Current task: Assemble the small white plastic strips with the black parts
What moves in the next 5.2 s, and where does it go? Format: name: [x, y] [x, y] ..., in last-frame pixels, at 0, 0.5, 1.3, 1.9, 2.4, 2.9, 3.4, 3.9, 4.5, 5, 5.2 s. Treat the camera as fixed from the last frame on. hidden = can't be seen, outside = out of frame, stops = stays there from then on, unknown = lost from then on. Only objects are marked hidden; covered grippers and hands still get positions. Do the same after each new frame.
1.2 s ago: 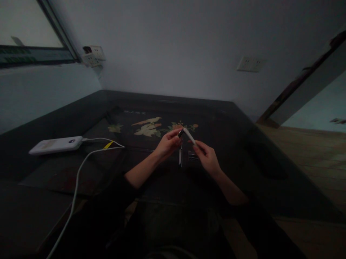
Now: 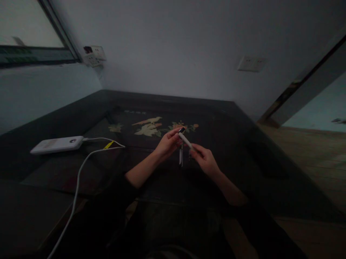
white plastic strip: [185, 140] [191, 134] [186, 140] [188, 136] [190, 135] [186, 140] [190, 135] [187, 138] [186, 140] [191, 135] [186, 140]

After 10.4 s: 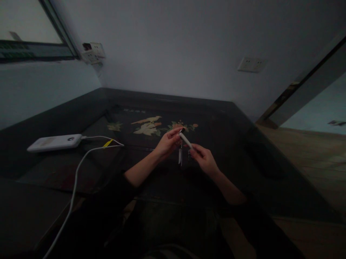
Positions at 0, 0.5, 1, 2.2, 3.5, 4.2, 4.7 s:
white plastic strip: [186, 140] [190, 135] [188, 137] [186, 140] [191, 135] [187, 137] [188, 137]

